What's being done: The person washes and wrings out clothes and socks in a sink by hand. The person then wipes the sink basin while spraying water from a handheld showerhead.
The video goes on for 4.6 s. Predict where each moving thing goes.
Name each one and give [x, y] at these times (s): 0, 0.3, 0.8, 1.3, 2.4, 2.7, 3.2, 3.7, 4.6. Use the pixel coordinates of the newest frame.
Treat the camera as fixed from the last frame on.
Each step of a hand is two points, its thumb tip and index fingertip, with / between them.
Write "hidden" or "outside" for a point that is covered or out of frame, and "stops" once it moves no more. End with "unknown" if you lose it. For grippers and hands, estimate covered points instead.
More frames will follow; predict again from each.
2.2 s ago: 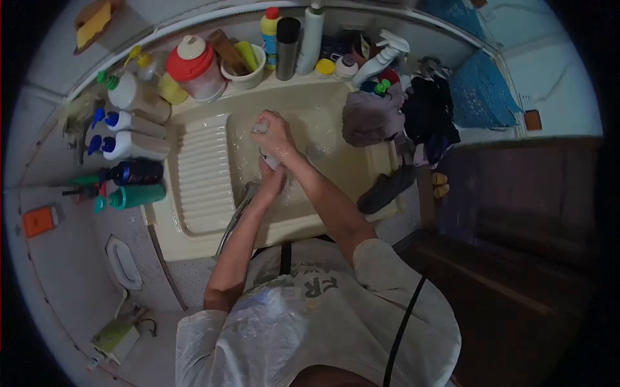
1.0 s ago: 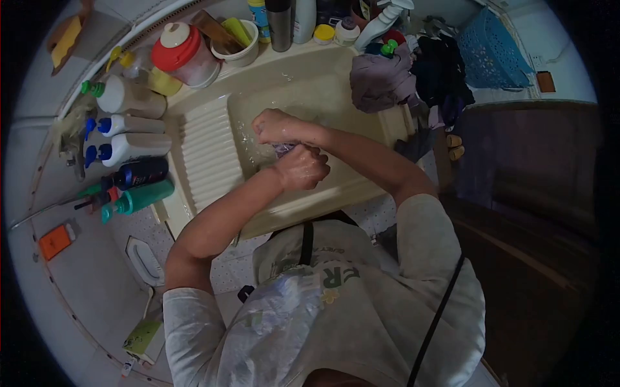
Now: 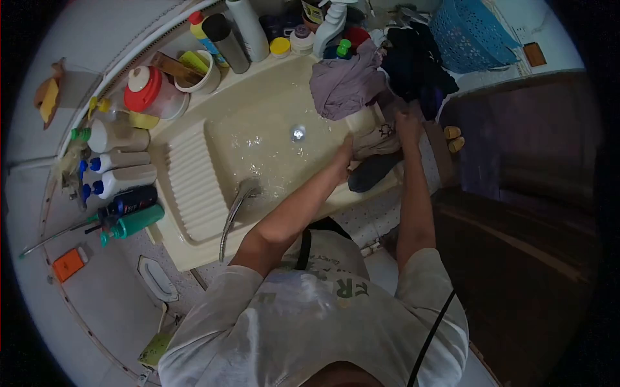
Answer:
black garment with small logo: [418, 73] [418, 73] [418, 73] [410, 67] [258, 135] [249, 132] [249, 148] [203, 176] [214, 183]
left hand: [352, 139]/[353, 148] [305, 161]/[307, 163] [268, 173]/[275, 173] [260, 183]/[268, 181] [233, 142]/[219, 133] [267, 157]/[257, 137] [268, 153]/[267, 145] [201, 197]/[178, 197] [201, 198]/[181, 193]
right hand: [398, 108]/[402, 108] [383, 89]/[389, 82] [342, 95]/[346, 71] [418, 71]/[430, 59] [295, 133]/[298, 117] [269, 121]/[267, 105] [281, 125]/[287, 115] [174, 169]/[172, 151] [199, 203]/[201, 194]

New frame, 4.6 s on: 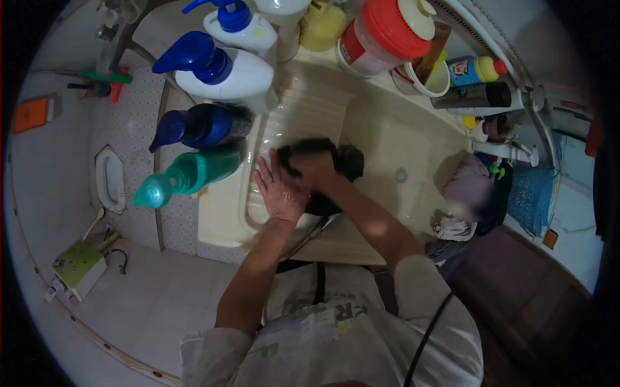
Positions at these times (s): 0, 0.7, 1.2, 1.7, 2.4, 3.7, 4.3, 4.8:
black garment with small logo: [325, 172] [320, 175] [323, 155] [333, 126] [333, 165] [398, 165] [406, 156] [352, 147]
left hand: [302, 179]/[278, 154] [295, 170]/[288, 153] [331, 119]/[318, 111] [323, 95]/[312, 89] [308, 162]/[305, 159] [407, 200]/[412, 169] [378, 140]/[383, 149] [322, 128]/[321, 116]
right hand: [289, 179]/[297, 170] [304, 110]/[304, 106] [328, 125]/[327, 121] [335, 96]/[335, 97] [314, 165]/[316, 160] [418, 164]/[412, 170] [397, 151]/[397, 149] [376, 117]/[364, 117]

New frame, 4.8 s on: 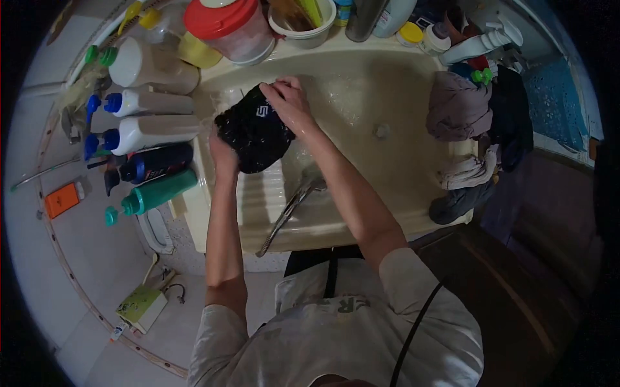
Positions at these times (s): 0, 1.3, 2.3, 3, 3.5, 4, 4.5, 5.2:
black garment with small logo: [256, 131] [262, 165] [352, 138] [345, 132] [345, 128] [321, 118] [368, 129] [344, 125]
left hand: [239, 126]/[239, 115] [237, 165]/[237, 156] [311, 108]/[310, 114] [301, 97]/[308, 101] [291, 96]/[290, 93] [121, 59]/[135, 43] [240, 110]/[240, 76] [307, 161]/[308, 150]
right hand: [264, 91]/[266, 96] [241, 172]/[244, 161] [357, 108]/[361, 100] [369, 82]/[372, 85] [388, 90]/[396, 89] [438, 112]/[443, 84] [463, 85]/[462, 57] [372, 157]/[369, 148]

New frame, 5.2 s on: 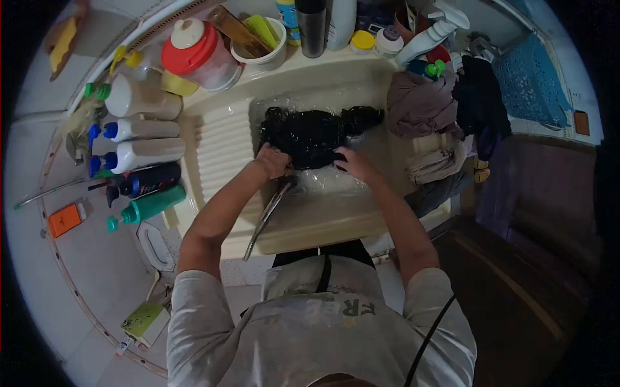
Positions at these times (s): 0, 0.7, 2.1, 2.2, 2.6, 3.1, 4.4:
black garment with small logo: [312, 135] [312, 137] [296, 187] [293, 186] [276, 169] [289, 191] [290, 210]
left hand: [281, 171]/[283, 162] [270, 201]/[270, 184] [273, 173]/[277, 152] [260, 162]/[281, 171] [261, 137]/[295, 140] [267, 184]/[310, 192] [290, 186]/[310, 183]
right hand: [340, 162]/[337, 154] [323, 161]/[322, 149] [314, 167]/[294, 139] [311, 171]/[289, 150] [310, 203]/[309, 176] [300, 112]/[289, 111] [306, 137]/[293, 138]

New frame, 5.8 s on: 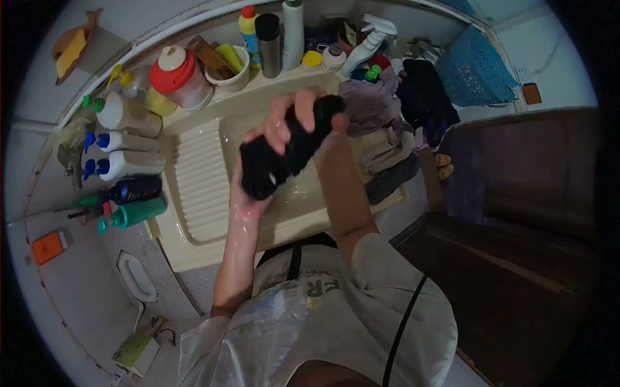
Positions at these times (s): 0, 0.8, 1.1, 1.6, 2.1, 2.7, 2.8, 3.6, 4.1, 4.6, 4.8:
black garment with small logo: [286, 150] [258, 169] [264, 170] [334, 148] [376, 135] [371, 131] stops
black and purple garment: [427, 99] [427, 99] [427, 99] [427, 99] [427, 95] [462, 143] [390, 162] [278, 142] [224, 148] [214, 174] [214, 164]
left hand: [239, 146]/[259, 141] [280, 207]/[274, 208] [299, 212]/[295, 210] [348, 189]/[347, 188] [349, 129]/[346, 132] [358, 137]/[381, 142] [332, 143]/[348, 145] [272, 150]/[257, 137] [225, 155]/[231, 145] [197, 186]/[197, 177] [197, 161]/[200, 166]
right hand: [344, 119]/[310, 132] [248, 143]/[250, 150] [249, 142]/[252, 149] [340, 118]/[334, 123] [433, 117]/[445, 108] [500, 140]/[501, 113] [424, 144]/[419, 115] [287, 141]/[285, 129] [221, 158]/[219, 150] [197, 189]/[205, 175] [199, 158]/[205, 162]

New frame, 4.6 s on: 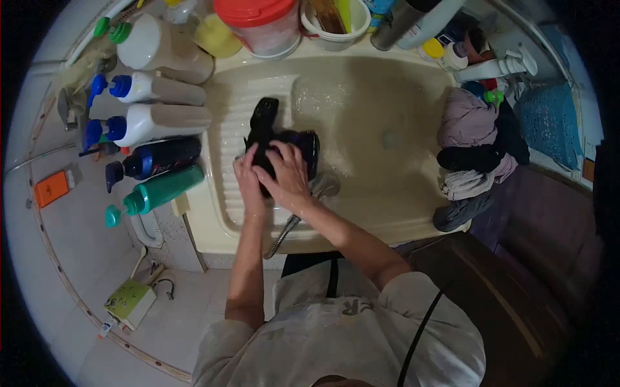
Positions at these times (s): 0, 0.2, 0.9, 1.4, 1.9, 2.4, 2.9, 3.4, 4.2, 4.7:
black and purple garment: [278, 150] [276, 134] [270, 157] [275, 168] [273, 175] [351, 128] [348, 105] [318, 122] [347, 148] [339, 140]
left hand: [253, 162]/[253, 148] [255, 127]/[256, 133] [252, 146]/[250, 147] [255, 166]/[251, 158] [252, 177]/[250, 170] [345, 113]/[334, 83] [348, 115]/[332, 95] [317, 104]/[335, 104] [314, 118]/[312, 99] [302, 106]/[319, 102]
right hand: [256, 171]/[268, 151] [261, 125]/[267, 130] [260, 146]/[267, 145] [255, 177]/[263, 166] [258, 180]/[262, 168] [392, 126]/[403, 120] [380, 98]/[391, 91] [303, 153]/[313, 138] [374, 109]/[372, 99] [321, 109]/[334, 110]

